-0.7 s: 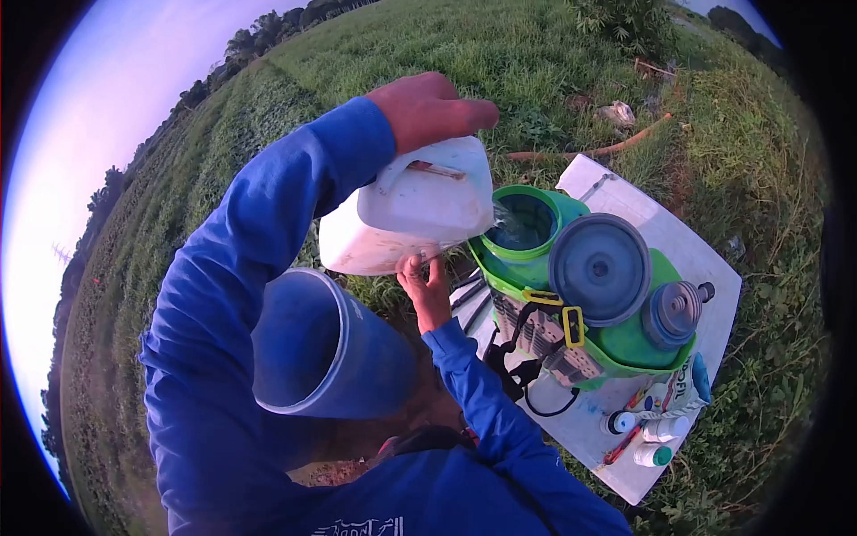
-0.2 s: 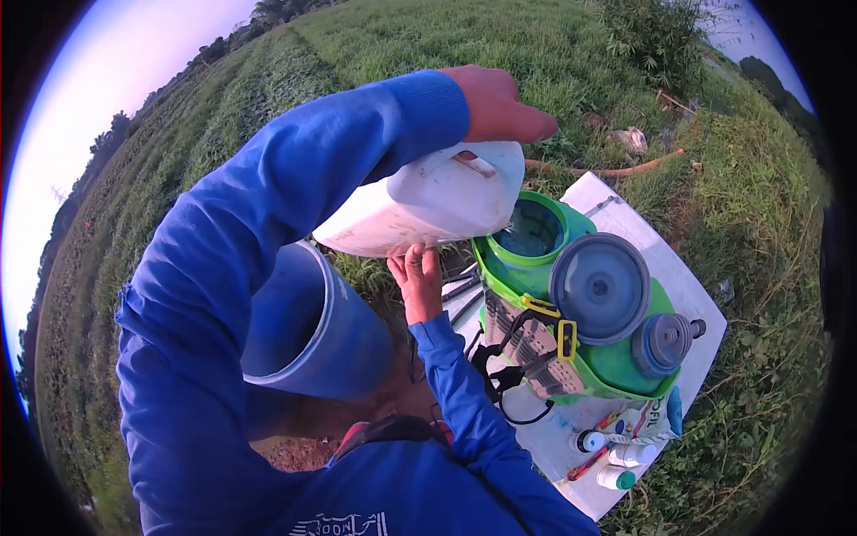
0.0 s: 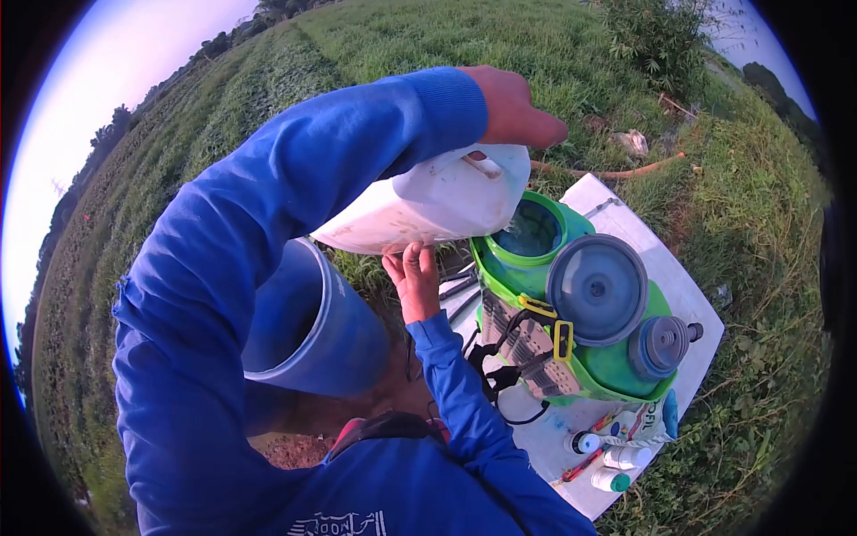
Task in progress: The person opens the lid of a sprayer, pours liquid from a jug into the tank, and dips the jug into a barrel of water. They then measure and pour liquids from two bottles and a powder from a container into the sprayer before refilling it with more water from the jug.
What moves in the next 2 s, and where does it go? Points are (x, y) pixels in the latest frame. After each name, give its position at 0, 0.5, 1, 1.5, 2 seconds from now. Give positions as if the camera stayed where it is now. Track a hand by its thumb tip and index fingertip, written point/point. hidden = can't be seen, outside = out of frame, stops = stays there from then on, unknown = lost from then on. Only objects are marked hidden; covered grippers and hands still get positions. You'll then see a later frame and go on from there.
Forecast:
white plastic jug: (426, 194) (428, 189) (432, 182) (453, 187) (478, 195)
left hand: (547, 140)/(528, 143) (571, 137)/(524, 133) (573, 119)/(547, 117) (575, 135)/(568, 129) (622, 155)/(565, 141)
right hand: (414, 244)/(415, 227) (408, 240)/(406, 224) (401, 233)/(393, 216) (417, 234)/(400, 223) (425, 234)/(400, 219)

